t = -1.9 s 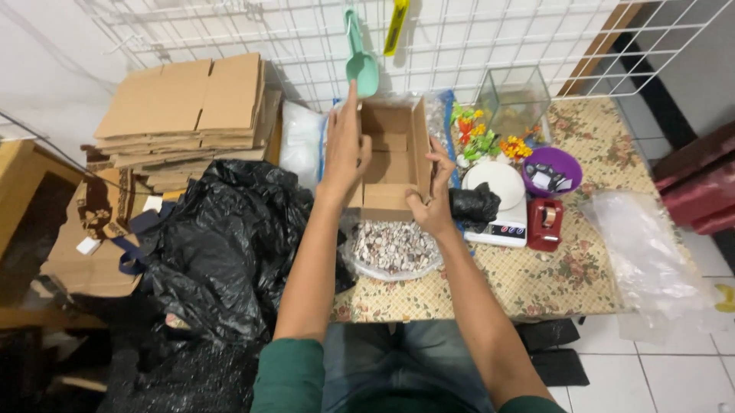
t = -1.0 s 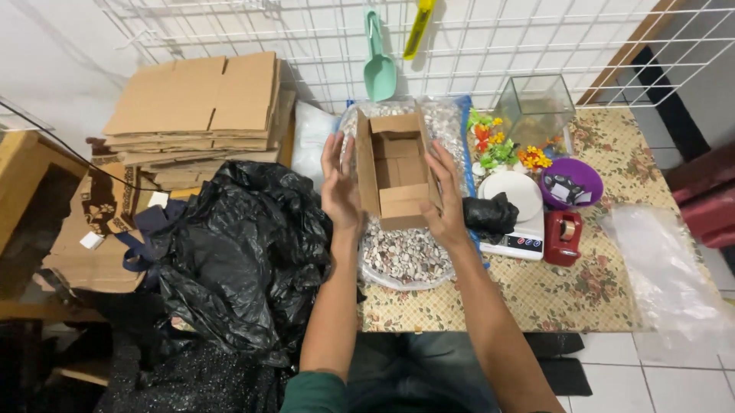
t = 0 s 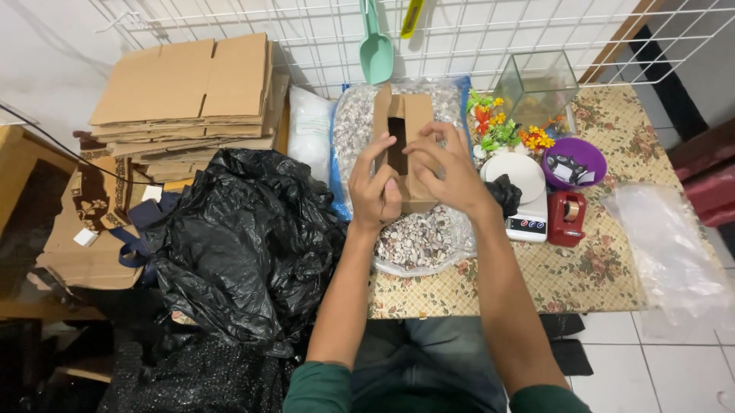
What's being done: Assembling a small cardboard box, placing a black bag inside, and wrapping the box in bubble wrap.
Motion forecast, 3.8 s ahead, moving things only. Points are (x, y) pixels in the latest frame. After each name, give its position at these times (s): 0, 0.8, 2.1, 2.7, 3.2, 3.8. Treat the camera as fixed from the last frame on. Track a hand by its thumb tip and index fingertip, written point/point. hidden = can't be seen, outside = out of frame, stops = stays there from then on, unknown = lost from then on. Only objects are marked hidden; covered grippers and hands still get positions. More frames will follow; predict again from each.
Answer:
left hand: (392, 178)/(393, 184) (409, 173)/(403, 171) (381, 177)/(393, 179) (385, 175)/(393, 178) (391, 178)/(391, 181) (391, 182)/(389, 188)
right hand: (415, 169)/(407, 150) (419, 155)/(422, 136) (446, 138)/(437, 114) (444, 136)/(440, 108) (438, 136)/(443, 107) (427, 143)/(422, 119)

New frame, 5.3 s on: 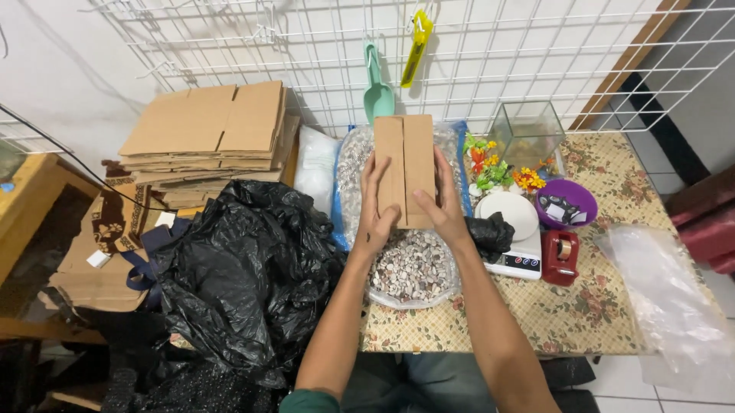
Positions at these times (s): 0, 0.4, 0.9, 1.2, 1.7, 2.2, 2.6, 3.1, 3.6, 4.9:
small cardboard box: (404, 172) (396, 188) (393, 196) (392, 197) (391, 197) (392, 197) (392, 199) (394, 201) (395, 200) (383, 180)
left hand: (399, 207)/(388, 157) (401, 165)/(380, 123) (388, 170)/(366, 140) (371, 160)/(356, 130) (380, 164)/(377, 131) (371, 165)/(367, 129) (360, 160)/(373, 144) (366, 163)/(379, 149) (373, 160)/(381, 154) (345, 165)/(324, 146)
right hand: (413, 194)/(436, 147) (405, 200)/(423, 152) (411, 182)/(392, 159) (382, 168)/(374, 144) (385, 163)/(378, 142) (380, 149)/(381, 153) (384, 145)/(387, 146) (385, 146)/(385, 148) (384, 145)/(383, 146) (421, 227)/(425, 188)

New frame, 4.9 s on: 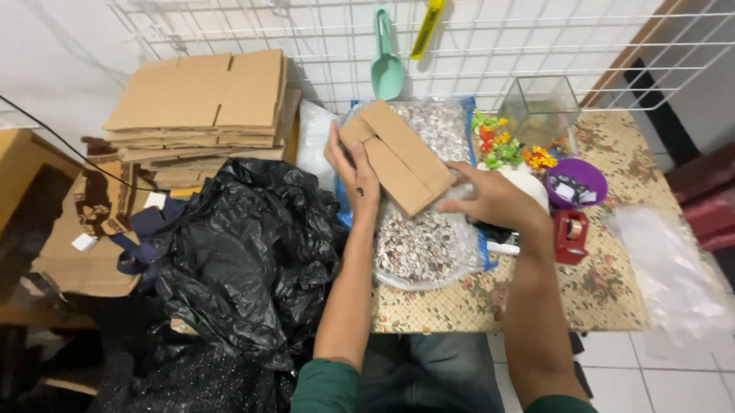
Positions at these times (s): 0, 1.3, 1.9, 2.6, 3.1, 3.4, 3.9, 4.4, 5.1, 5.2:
small cardboard box: (396, 158) (428, 151) (428, 145) (428, 150) (422, 159) (424, 157) (419, 162) (421, 163) (412, 162) (410, 156)
left hand: (355, 141)/(332, 120) (367, 160)/(377, 133) (370, 165)/(371, 169) (402, 172)/(385, 140) (384, 170)/(371, 142) (377, 163)/(368, 132) (348, 151)/(325, 146) (369, 150)/(346, 132) (361, 152)/(350, 132) (363, 153)/(353, 131)
right hand: (437, 208)/(439, 167) (509, 152)/(493, 126) (478, 156)/(493, 127) (455, 173)/(490, 129) (437, 178)/(488, 129) (463, 167)/(496, 131) (494, 154)/(519, 133) (481, 153)/(496, 129) (438, 155)/(452, 121) (430, 144)/(449, 114)

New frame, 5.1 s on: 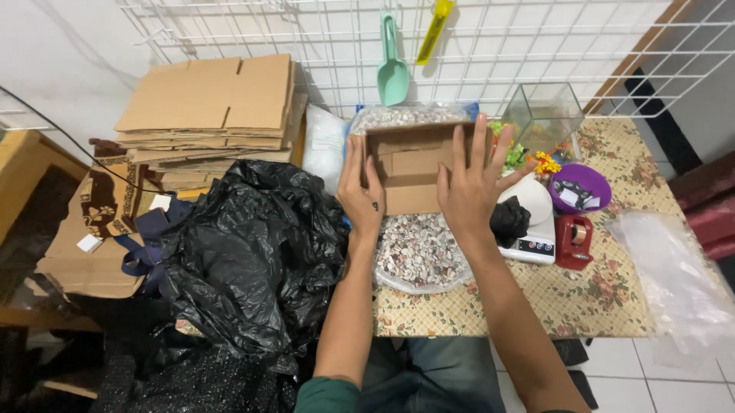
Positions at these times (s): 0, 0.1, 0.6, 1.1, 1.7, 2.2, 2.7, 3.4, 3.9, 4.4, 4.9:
small cardboard box: (419, 168) (418, 162) (417, 160) (419, 159) (428, 159) (425, 137) (421, 137) (419, 147) (436, 201) (438, 210) (438, 210)
small black plastic bag bundle: (510, 219) (510, 219) (510, 219) (510, 219) (510, 219) (500, 222) (499, 225) (539, 213) (428, 197) (436, 208) (442, 217)
left hand: (369, 158)/(359, 137) (370, 158)/(361, 137) (366, 160)/(362, 133) (370, 159)/(364, 133) (376, 174)/(381, 156) (470, 215)/(489, 205) (433, 166)/(454, 144) (434, 204)/(433, 187) (451, 254)/(441, 225) (428, 208)/(427, 199) (438, 213)/(444, 199)
right hand: (446, 161)/(460, 127) (438, 150)/(458, 120) (426, 148)/(435, 118) (419, 156)/(438, 120) (517, 163)/(525, 145) (510, 208)/(524, 192) (483, 235)/(498, 208) (520, 218)/(549, 204) (424, 211)/(425, 187) (435, 196)/(427, 191) (448, 213)/(442, 205)

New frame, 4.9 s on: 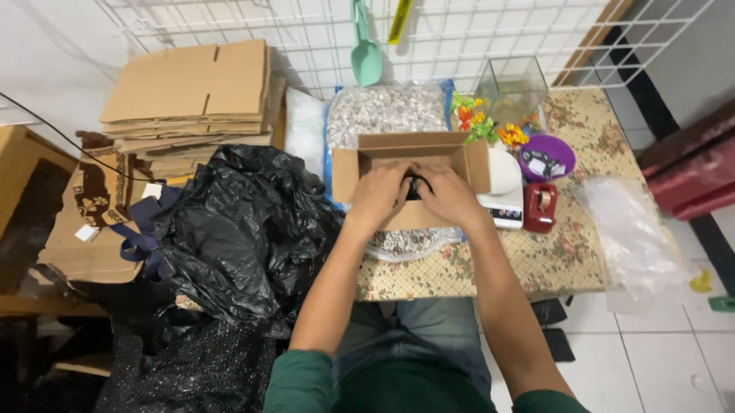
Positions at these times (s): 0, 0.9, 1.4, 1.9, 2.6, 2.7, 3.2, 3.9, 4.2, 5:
small dark sachet: hidden hidden hidden hidden hidden hidden (521, 174) (398, 216) (408, 187) (417, 152)
left hand: (406, 181)/(412, 168) (532, 217)/(550, 209) (537, 202)/(552, 156) (537, 208)/(561, 165) (475, 204)/(505, 190) (461, 200)/(488, 184) (423, 189)/(427, 169) (402, 185)/(401, 170) (406, 179)/(413, 169) (406, 177)/(409, 174)
right hand: (416, 180)/(412, 174) (559, 191)/(553, 174) (536, 160)/(530, 151) (526, 168)/(526, 157) (540, 153)/(539, 147) (542, 151)/(540, 147) (506, 160)/(509, 154) (415, 180)/(418, 161) (420, 173)/(421, 163) (430, 164)/(424, 155)

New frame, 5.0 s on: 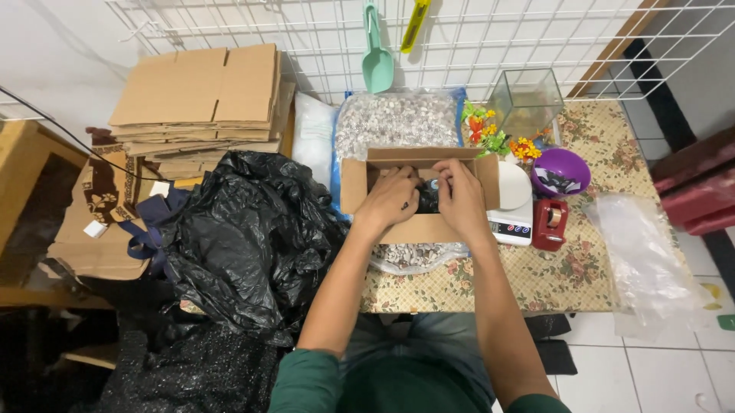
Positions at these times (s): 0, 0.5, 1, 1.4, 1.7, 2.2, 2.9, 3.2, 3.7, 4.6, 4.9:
small cardboard box: (420, 195) (420, 195) (420, 195) (420, 195) (420, 195) (420, 195) (410, 187) (407, 152) (412, 163) (416, 169) (428, 167)
small dark sachet: (434, 185) (437, 189) (438, 197) (432, 201) (412, 200) (406, 186) (396, 165) stops
left hand: (416, 191)/(420, 187) (418, 189)/(418, 189) (422, 190)/(417, 191) (418, 194)/(426, 175) (405, 188)/(419, 181) (409, 186)/(416, 178) (358, 204)/(336, 179) (353, 175)/(360, 153) (348, 182)/(348, 148) (355, 178)/(380, 168) (381, 201)/(391, 166)
right hand: (442, 180)/(437, 171) (442, 180)/(437, 173) (446, 183)/(442, 174) (440, 189)/(440, 177) (420, 194)/(421, 185) (448, 185)/(444, 178) (480, 161)/(467, 153) (467, 142)/(456, 129) (462, 159)/(466, 137) (472, 155)/(475, 134) (486, 152)/(480, 132)

